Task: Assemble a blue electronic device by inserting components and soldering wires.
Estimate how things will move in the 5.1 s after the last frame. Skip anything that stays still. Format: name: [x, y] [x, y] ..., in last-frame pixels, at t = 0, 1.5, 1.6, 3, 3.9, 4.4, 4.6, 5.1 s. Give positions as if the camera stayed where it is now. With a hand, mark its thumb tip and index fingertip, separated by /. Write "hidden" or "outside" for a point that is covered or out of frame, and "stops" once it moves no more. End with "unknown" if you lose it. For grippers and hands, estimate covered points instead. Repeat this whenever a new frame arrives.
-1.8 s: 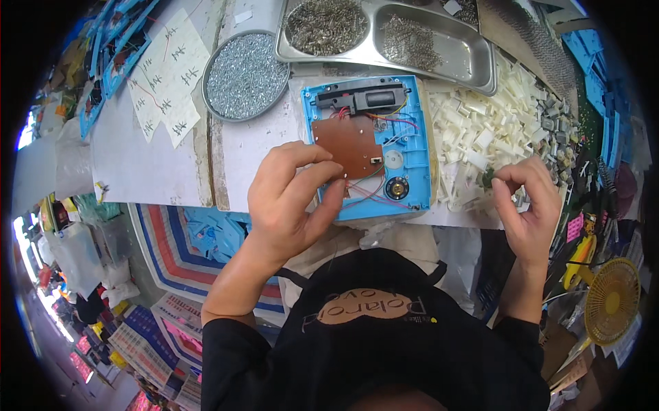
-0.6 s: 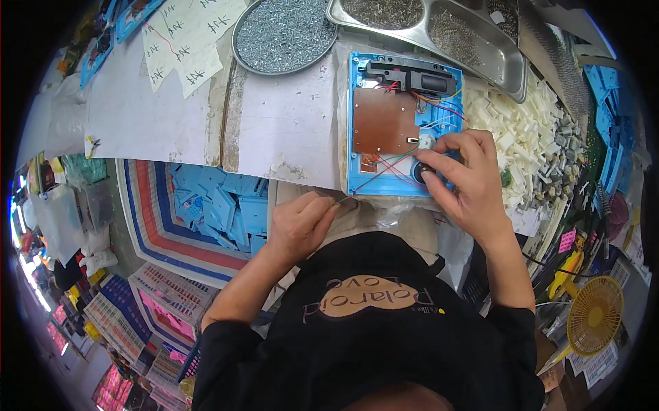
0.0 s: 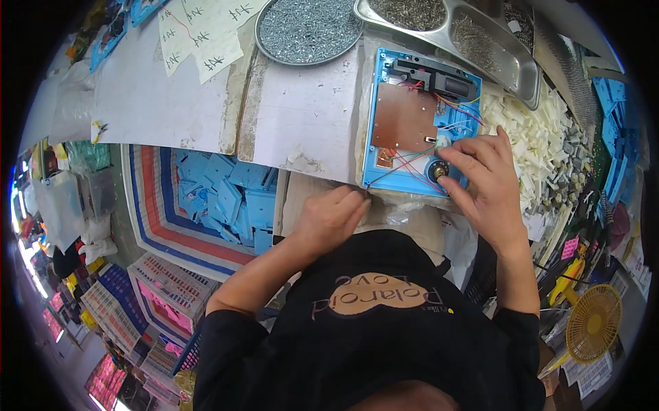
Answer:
white plastic lever piece: hidden hidden hidden [543, 139] [554, 178] [548, 171] [548, 168] [490, 190]
left hand: [362, 205]/[359, 201] [350, 197]/[357, 184] [349, 197]/[356, 184] [480, 62]/[482, 50] [493, 52]/[493, 43] [494, 50]/[479, 37] [488, 43]/[483, 33] [453, 182]/[460, 178]

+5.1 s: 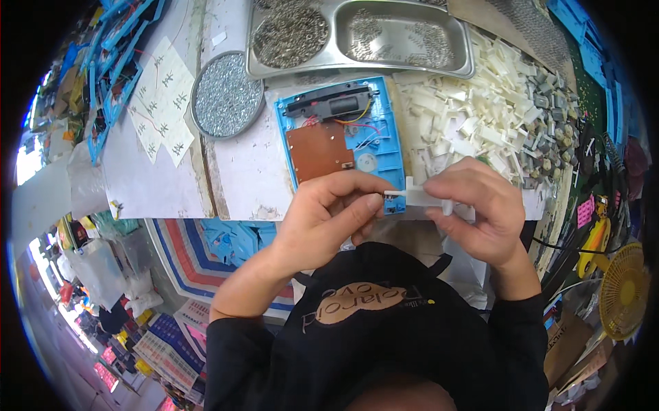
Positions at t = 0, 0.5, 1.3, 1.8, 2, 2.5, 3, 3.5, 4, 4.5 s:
white plastic lever piece: [422, 196] [431, 206] [383, 163] [378, 164] [372, 163] [372, 163] hidden hidden hidden hidden
small gray motor: hidden hidden hidden hidden hidden [541, 103] [487, 140] [454, 183] [540, 177] [531, 192]
left hand: [377, 201]/[391, 192] [374, 183]/[374, 172] [348, 161]/[348, 155] [355, 167]/[354, 159] [365, 177]/[370, 167] [350, 189]/[355, 179] [429, 166]/[429, 143] [437, 189]/[433, 185] [518, 168]/[529, 153] [516, 37]/[510, 30]
right hand: [431, 211]/[432, 186] [433, 220]/[425, 190] [410, 175]/[396, 154] [395, 171]/[390, 154] [395, 181]/[384, 154] [554, 111]/[551, 101] [496, 147]/[499, 124] [456, 200]/[467, 172] [529, 187]/[537, 151] [523, 202]/[534, 170]

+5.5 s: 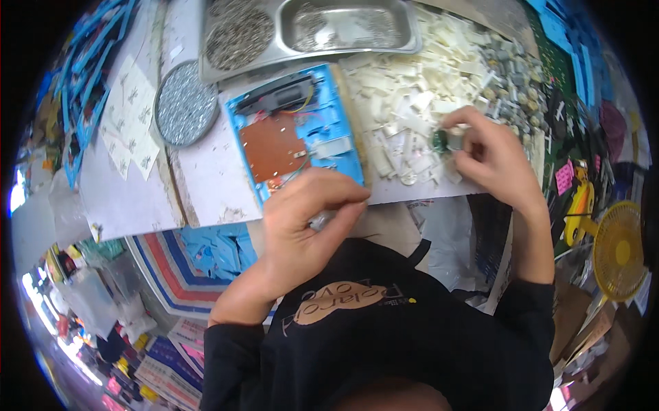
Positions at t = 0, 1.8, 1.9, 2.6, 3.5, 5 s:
small gray motor: [320, 220] [394, 139] [398, 134] [334, 117] hidden [329, 114]
left hand: [356, 203]/[362, 193] [315, 137]/[308, 112] [315, 124]/[310, 99] [272, 151]/[264, 143] [282, 157]/[270, 154] [291, 125]/[288, 121]
right hand: [458, 157]/[447, 126] [400, 153]/[389, 129] [406, 145]/[395, 120] [345, 121]/[339, 103] [296, 138]/[277, 133] [594, 174]/[594, 164]

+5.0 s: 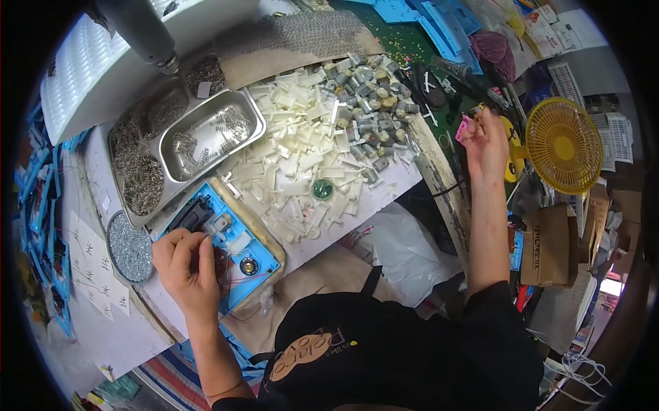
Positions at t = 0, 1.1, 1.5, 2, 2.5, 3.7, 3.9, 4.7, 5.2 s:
black-handled soldering iron: [492, 105] [298, 215] [291, 218] [292, 220] [292, 216] [306, 210] [305, 212] [302, 222] [296, 226]
left hand: [204, 241]/[201, 240] [221, 229]/[214, 226] [221, 229]/[214, 226] [221, 231]/[215, 226] [221, 229]/[215, 224] [221, 231]/[214, 224] [222, 231]/[214, 226] [227, 235]/[221, 232] [227, 233]/[222, 229]
right hand: [485, 113]/[484, 103] [296, 228]/[293, 205] [289, 233]/[286, 210] [290, 236]/[288, 215] [290, 230]/[288, 209] [308, 226]/[306, 202] [306, 228]/[303, 203] [303, 235]/[301, 214] [297, 241]/[295, 221]

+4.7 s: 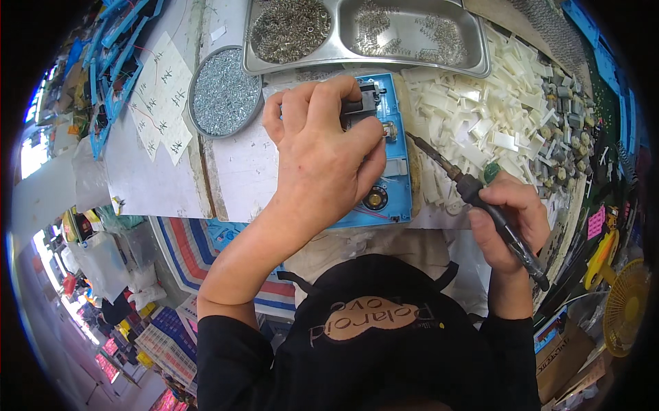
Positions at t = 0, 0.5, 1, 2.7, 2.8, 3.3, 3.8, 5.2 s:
black-handled soldering iron: [478, 198] [470, 198] [459, 201] [501, 194] [500, 186] [468, 137] [366, 78] [427, 180]
left hand: [373, 145]/[369, 138] [376, 144]/[375, 136] [378, 144]/[375, 136] [244, 136]/[239, 116] [281, 148]/[281, 128] [335, 130]/[338, 117] [338, 126]/[339, 121] [339, 128]/[329, 127]
right hand: [466, 211]/[485, 191] [456, 212]/[476, 194] [447, 214]/[464, 199] [487, 210]/[510, 192] [486, 201]/[510, 181] [453, 176]/[481, 131] [352, 114]/[346, 60] [416, 191]/[427, 172]

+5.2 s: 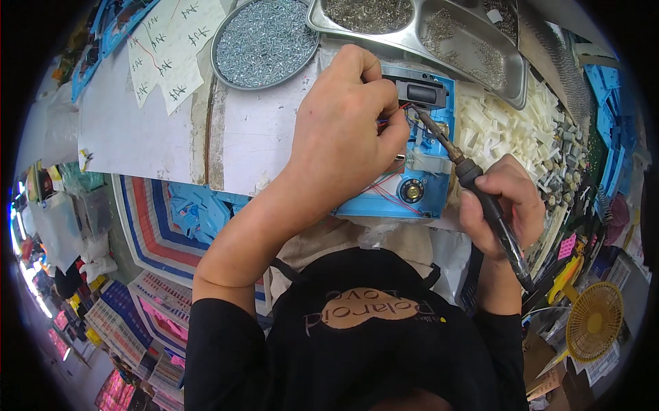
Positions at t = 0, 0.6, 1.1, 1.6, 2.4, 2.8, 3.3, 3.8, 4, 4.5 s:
black-handled soldering iron: [476, 184] [479, 186] [476, 176] [474, 172] [483, 183] [495, 190] [539, 195] [472, 128] [528, 174] [483, 231]
left hand: [393, 114]/[382, 111] [393, 113]/[382, 112] [391, 114]/[379, 113] [390, 114]/[378, 112] [390, 114]/[378, 112] [390, 116]/[377, 113] [411, 176]/[423, 159] [416, 154]/[418, 145] [414, 164]/[422, 158] [401, 175]/[410, 167]
right hand: [460, 192]/[481, 177] [463, 191]/[484, 178] [465, 183]/[480, 167] [463, 179]/[478, 162] [471, 190]/[489, 174] [481, 195]/[502, 181] [527, 210]/[548, 188] [441, 157]/[468, 112] [495, 195]/[522, 166] [478, 246]/[487, 227]

